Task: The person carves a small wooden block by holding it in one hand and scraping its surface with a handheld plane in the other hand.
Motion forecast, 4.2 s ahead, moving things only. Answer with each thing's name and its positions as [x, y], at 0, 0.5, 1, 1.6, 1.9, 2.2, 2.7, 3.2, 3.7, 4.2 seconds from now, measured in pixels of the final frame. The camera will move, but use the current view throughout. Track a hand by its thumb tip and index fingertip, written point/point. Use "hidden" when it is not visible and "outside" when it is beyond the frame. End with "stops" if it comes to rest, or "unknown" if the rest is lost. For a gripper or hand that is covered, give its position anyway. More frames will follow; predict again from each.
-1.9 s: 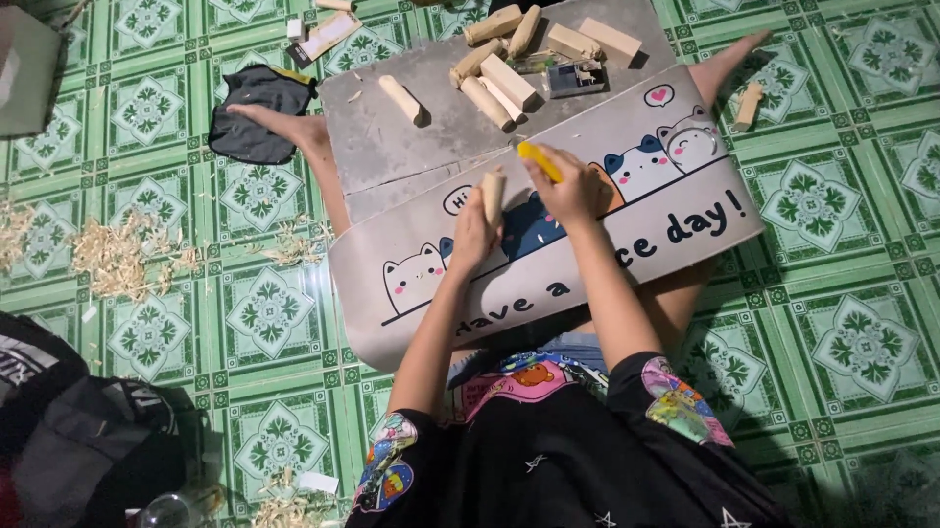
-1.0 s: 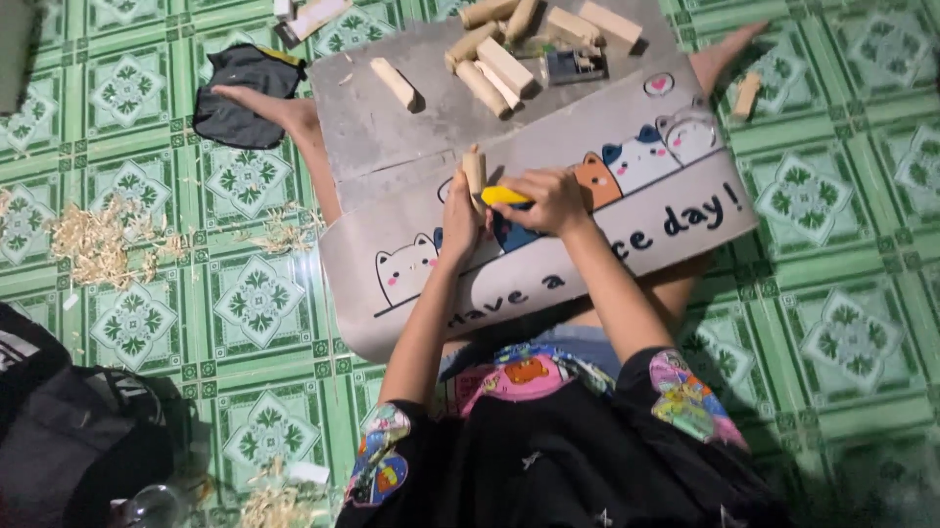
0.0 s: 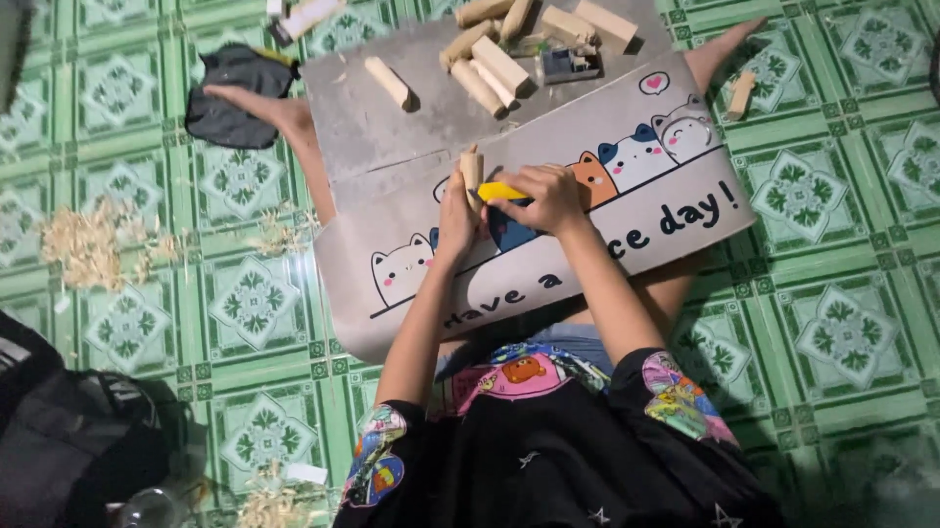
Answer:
yellow utility knife: [501, 192] [499, 190] [511, 173] [495, 193] [497, 194] [496, 194] [499, 189] [543, 150] [502, 198] [508, 191]
left hand: [452, 170]/[479, 175] [449, 169]/[484, 178] [459, 173]/[475, 149] [447, 166]/[471, 153] [447, 167]/[478, 172] [451, 170]/[474, 158] [455, 176]/[473, 151] [469, 189]/[479, 174] [454, 172]/[488, 193] [455, 177]/[485, 174]
right hand: [488, 201]/[494, 177] [487, 196]/[494, 174] [497, 179]/[507, 157] [485, 201]/[489, 179] [485, 201]/[490, 177] [486, 201]/[490, 178] [484, 192]/[493, 174] [533, 148]/[539, 131] [494, 201]/[497, 182] [492, 192]/[499, 175]

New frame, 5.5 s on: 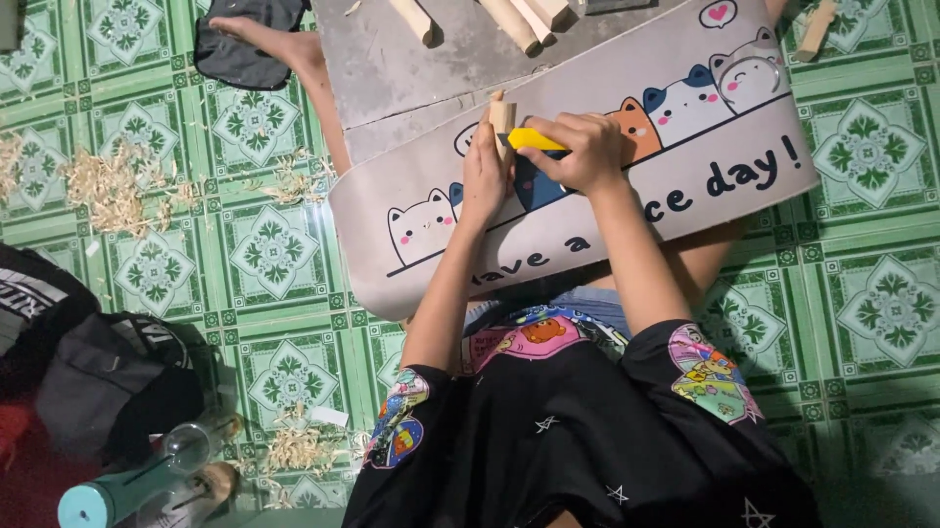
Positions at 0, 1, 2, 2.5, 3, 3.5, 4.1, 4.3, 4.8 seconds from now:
yellow utility knife: [533, 141] [563, 119] [539, 137] [540, 135] [540, 134] [540, 133] [530, 135] [532, 130] [539, 120]
left hand: [486, 127]/[500, 99] [484, 123]/[503, 99] [488, 122]/[503, 106] [489, 119]/[502, 105] [489, 126]/[500, 111] [494, 126]/[504, 103] [531, 129]/[510, 97] [526, 126]/[513, 100] [523, 118]/[513, 96]
right hand: [515, 144]/[528, 124] [540, 121]/[554, 103] [524, 145]/[529, 122] [524, 141]/[532, 118] [525, 140]/[534, 116] [527, 139]/[538, 116] [524, 142]/[524, 116] [529, 133]/[526, 109] [542, 128]/[538, 100]

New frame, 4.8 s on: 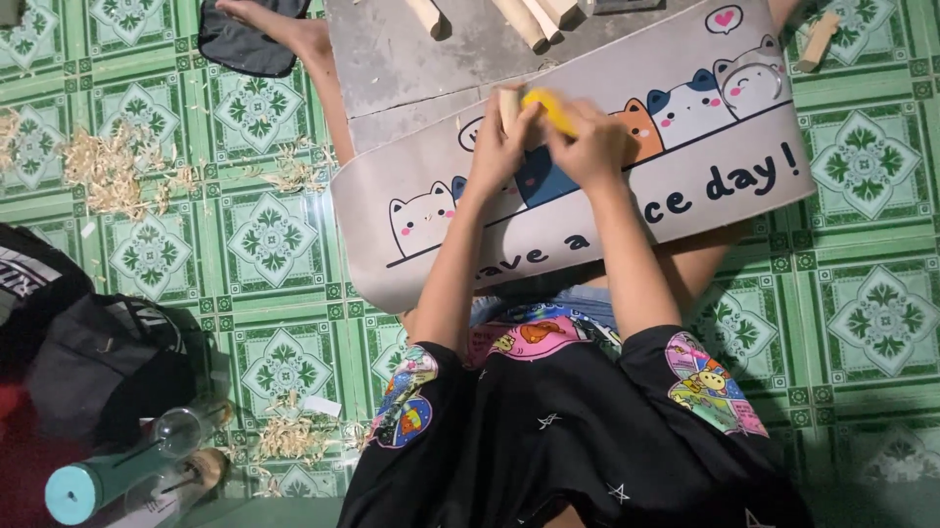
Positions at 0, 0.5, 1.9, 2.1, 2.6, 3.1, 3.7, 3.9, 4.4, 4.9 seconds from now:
yellow utility knife: [549, 111] [547, 128] [551, 127] [553, 127] [553, 123] [554, 121] [551, 127] stops
right hand: [552, 119]/[550, 91] [541, 133]/[541, 107] [535, 130]/[543, 109] [536, 132]/[545, 110] [541, 125]/[546, 103] [542, 124]/[550, 102] [538, 130]/[546, 110] stops

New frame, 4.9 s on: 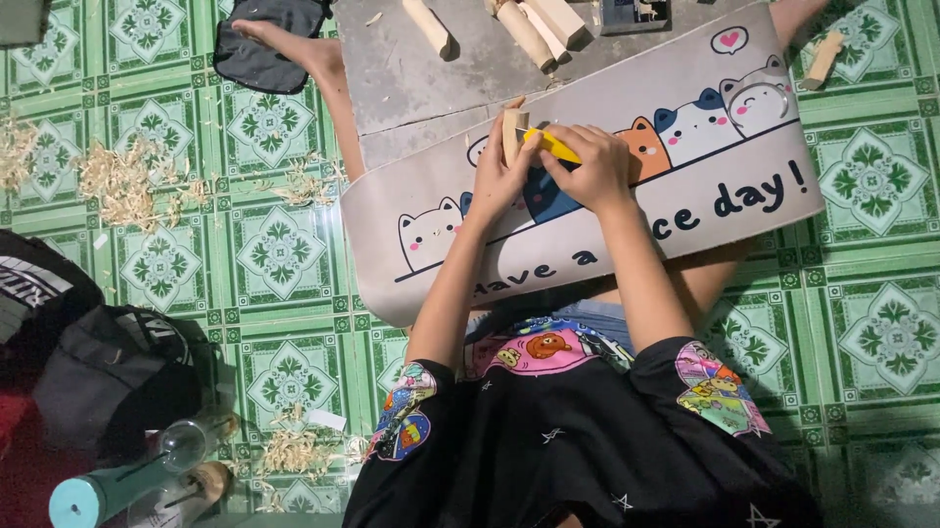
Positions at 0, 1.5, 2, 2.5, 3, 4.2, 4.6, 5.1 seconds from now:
left hand: [545, 131]/[517, 94] [542, 133]/[526, 103] [543, 137]/[525, 106] [541, 137]/[523, 105] [538, 137]/[527, 105] [541, 140]/[531, 116] stops

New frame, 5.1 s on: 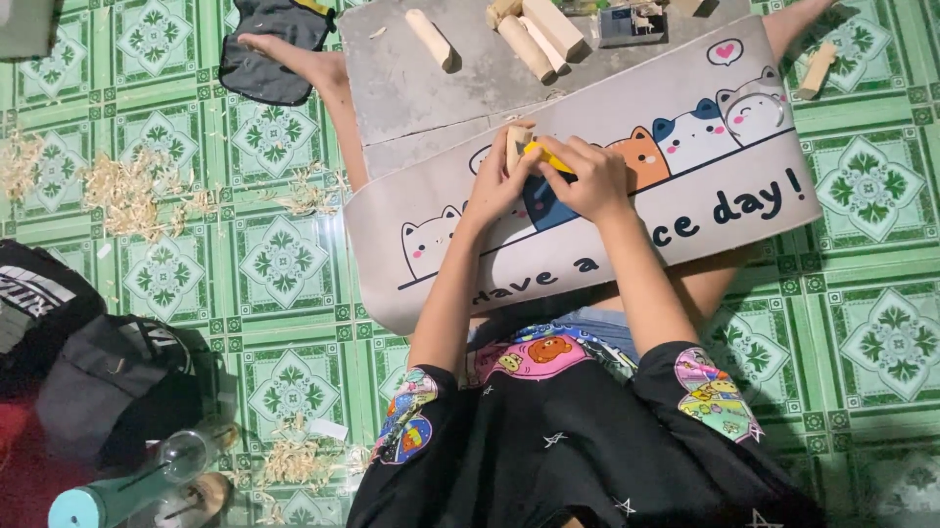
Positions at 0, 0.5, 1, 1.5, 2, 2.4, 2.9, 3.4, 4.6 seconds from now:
small pale wooden block: [517, 150] [517, 152] [506, 154] [512, 156] [513, 150] [527, 170] [508, 154] [507, 152] [512, 158]
yellow utility knife: [549, 157] [551, 159] [544, 161] [544, 159] [542, 166] [590, 117] [540, 169] [536, 165] [558, 146]
left hand: [539, 148]/[529, 123] [541, 151]/[529, 123] [490, 124]/[523, 135] [499, 126]/[517, 139] [495, 123]/[519, 129] [516, 145]/[539, 178] [490, 130]/[514, 147] [488, 131]/[512, 139] [492, 135]/[525, 163]
right hand: [539, 161]/[536, 136] [538, 164]/[536, 139] [532, 166]/[533, 143] [533, 165]/[539, 147] [528, 171]/[538, 154] [582, 113]/[595, 97] [527, 177]/[534, 156] [526, 171]/[529, 150] [551, 147]/[555, 129]

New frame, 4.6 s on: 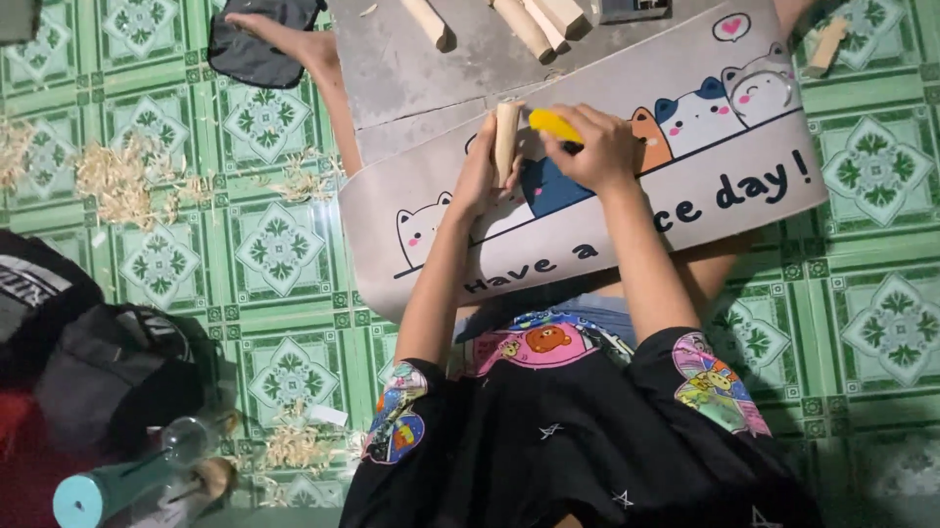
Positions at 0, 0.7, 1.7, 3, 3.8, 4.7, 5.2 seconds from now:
yellow utility knife: [554, 126] [532, 148] [586, 97] [533, 157] [541, 142] [528, 157] [534, 150]
left hand: [484, 116]/[519, 145] [481, 117]/[519, 105] [480, 122]/[520, 120] [484, 124]/[513, 125] [486, 120]/[517, 137] [477, 116]/[502, 141] [482, 124]/[513, 144]
right hand: [546, 128]/[550, 108] [523, 150]/[525, 132] [574, 100]/[575, 81] [518, 167]/[528, 143] [524, 147]/[532, 126] [511, 166]/[522, 143] [518, 158]/[526, 139]

